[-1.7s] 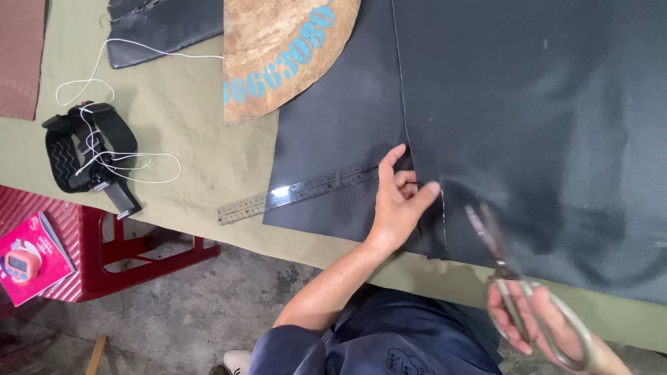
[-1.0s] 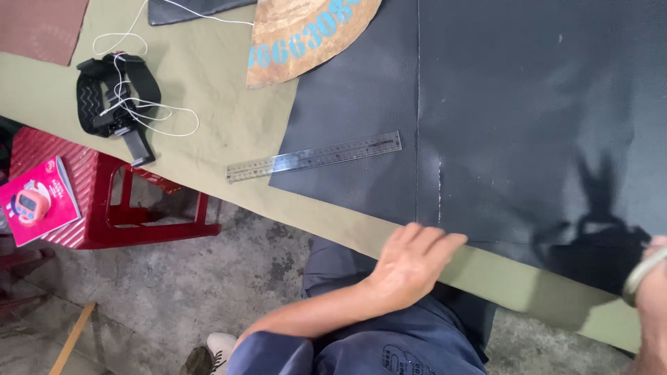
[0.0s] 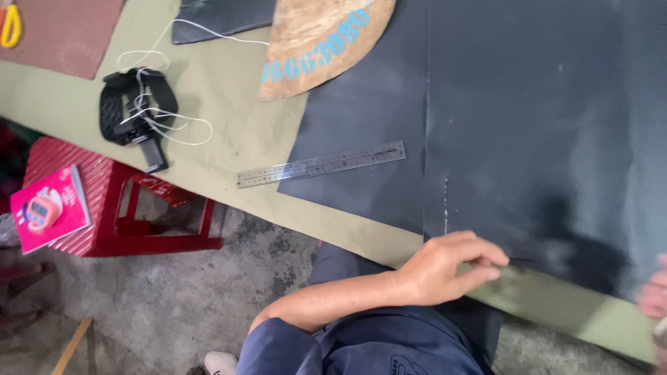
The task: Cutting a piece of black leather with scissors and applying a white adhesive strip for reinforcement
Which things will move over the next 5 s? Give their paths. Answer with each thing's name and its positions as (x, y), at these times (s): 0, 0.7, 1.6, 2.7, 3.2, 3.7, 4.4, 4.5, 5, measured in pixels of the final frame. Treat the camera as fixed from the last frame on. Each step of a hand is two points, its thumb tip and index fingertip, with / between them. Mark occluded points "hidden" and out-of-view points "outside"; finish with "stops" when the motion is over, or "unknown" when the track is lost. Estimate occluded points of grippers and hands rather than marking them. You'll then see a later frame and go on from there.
metal scissors with grey handles: hidden (491, 221) (496, 256) (550, 260) (525, 244) (502, 273) (478, 234) (475, 226) (464, 212)
large black leather sheet: (550, 130) (530, 133) (530, 133) (530, 133) (530, 133) (563, 130) (555, 92) (553, 88) (551, 75)
left hand: (493, 270)/(502, 258) (487, 191)/(491, 193) (475, 179)/(465, 131) unknown

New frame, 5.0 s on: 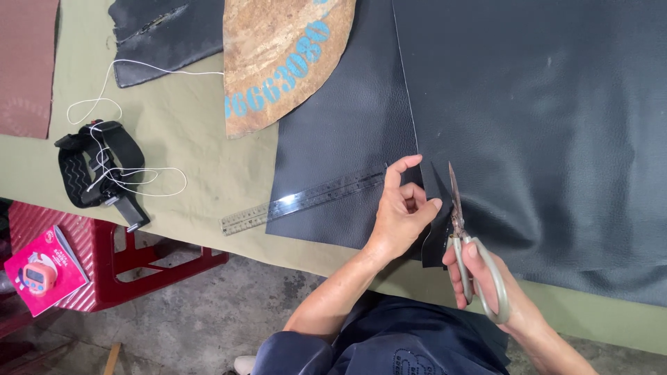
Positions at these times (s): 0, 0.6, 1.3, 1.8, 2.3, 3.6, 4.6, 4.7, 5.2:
metal scissors with grey handles: (461, 237) (460, 240) (459, 239) (460, 237) (458, 237) (457, 227) (455, 221) (455, 219) (456, 210)
left hand: (437, 202)/(420, 161) (437, 187)/(410, 148) (437, 187)/(413, 151) (438, 188)/(415, 151) (438, 189)/(416, 152) (436, 177)/(414, 141) (434, 167)/(411, 133) (433, 159)/(409, 124) (431, 160)/(406, 125)
right hand: (469, 245)/(445, 264) (458, 245)/(449, 269) (459, 242)/(451, 270) (461, 241)/(452, 268) (453, 239)/(458, 272) (454, 227)/(452, 260) (456, 216)/(447, 251) (460, 218)/(445, 250) (461, 208)/(445, 242)

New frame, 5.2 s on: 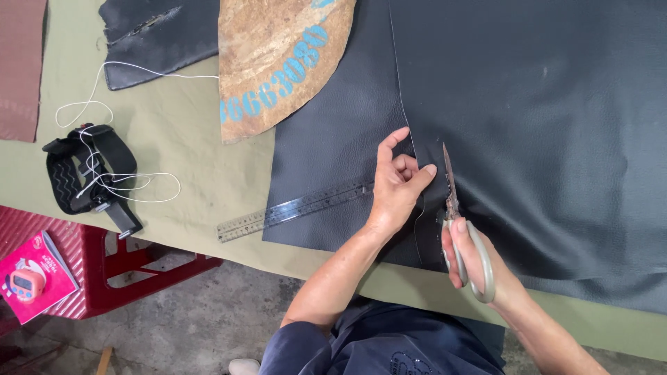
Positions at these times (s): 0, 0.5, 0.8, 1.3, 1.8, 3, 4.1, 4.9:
metal scissors with grey handles: (454, 219) (452, 218) (452, 213) (451, 212) (450, 206) (450, 198) (448, 192) (447, 185)
right hand: (460, 217)/(443, 250) (457, 214)/(443, 253) (457, 208)/(441, 245) (449, 210)/(444, 247) (447, 203)/(439, 241) (443, 195)/(442, 234) (442, 189)/(441, 229) (443, 181)/(439, 220)

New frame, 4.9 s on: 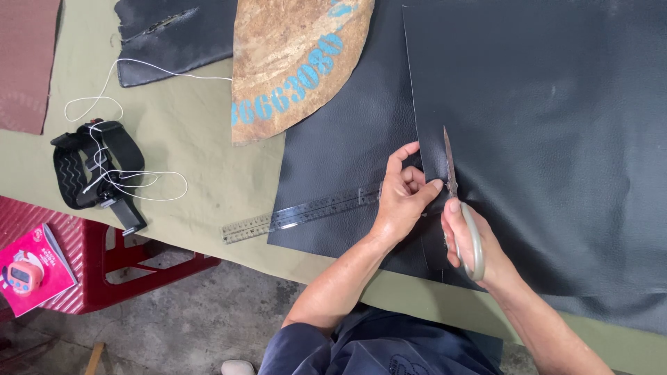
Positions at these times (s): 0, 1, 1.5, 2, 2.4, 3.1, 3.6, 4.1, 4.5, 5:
metal scissors with grey handles: (454, 198) (456, 193) (454, 189) (452, 182) (452, 181) (452, 174) (450, 175) (451, 165) (451, 163) (452, 158)
left hand: (437, 185)/(415, 147) (430, 153)/(406, 120) (429, 154)/(405, 121) (430, 154)/(406, 121) (429, 154)/(406, 122) (431, 155)/(407, 121) (427, 124)/(403, 92) stops
right hand: (451, 194)/(444, 232) (458, 190)/(441, 224) (449, 185)/(445, 231) (454, 177)/(438, 216) (447, 179)/(442, 218) (449, 170)/(444, 213) (457, 168)/(434, 204) (449, 159)/(438, 202) (452, 157)/(435, 198) (449, 152)/(441, 196)

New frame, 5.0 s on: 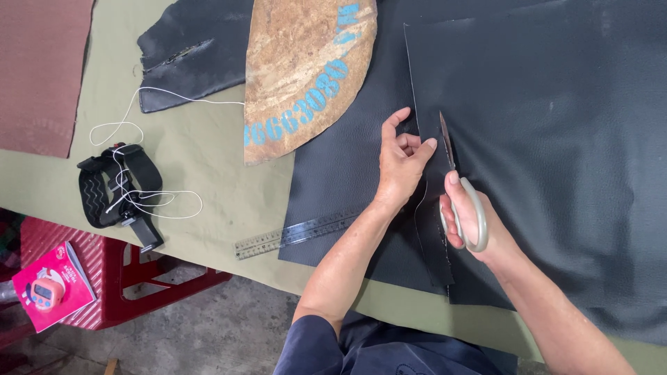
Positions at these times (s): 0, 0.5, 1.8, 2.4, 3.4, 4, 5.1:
metal scissors with grey handles: (454, 175) (453, 169) (453, 163) (451, 154) (472, 203) hidden hidden
large black leather sheet: (546, 158) (547, 159) (552, 160) (548, 156) (552, 158) (559, 162) (581, 189)
left hand: (430, 144)/(406, 114) (430, 145)/(408, 115) (430, 122)/(406, 96) (426, 114)/(402, 85) (427, 115)/(402, 87) (442, 287)/(453, 252) (462, 315)/(470, 309)
right hand: (451, 170)/(445, 212) (456, 161)/(439, 202) (452, 157)/(443, 201) (453, 148)/(440, 187) (499, 195)/(464, 242) unknown

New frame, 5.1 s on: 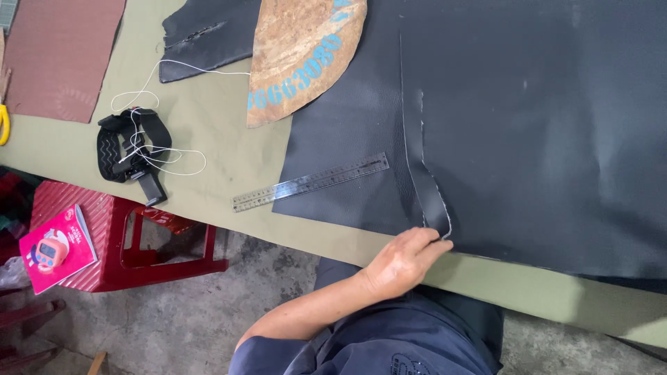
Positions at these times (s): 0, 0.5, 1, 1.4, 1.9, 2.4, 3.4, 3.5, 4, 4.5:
metal scissors with grey handles: hidden hidden (639, 215) (503, 203) (461, 218) (461, 218) (463, 220) (463, 220) (464, 219) (485, 219)
large black leather sheet: (544, 135) (541, 187) (539, 188) (530, 183) (528, 179) (532, 181) stops
left hand: (439, 248)/(447, 244) (451, 290)/(470, 294) (404, 109)/(415, 91) (406, 98)/(411, 83) (400, 98)/(406, 78) (395, 100)/(406, 72) (397, 135)/(397, 117) (402, 144)/(394, 119) (400, 136)/(383, 106) (395, 137)/(389, 110)

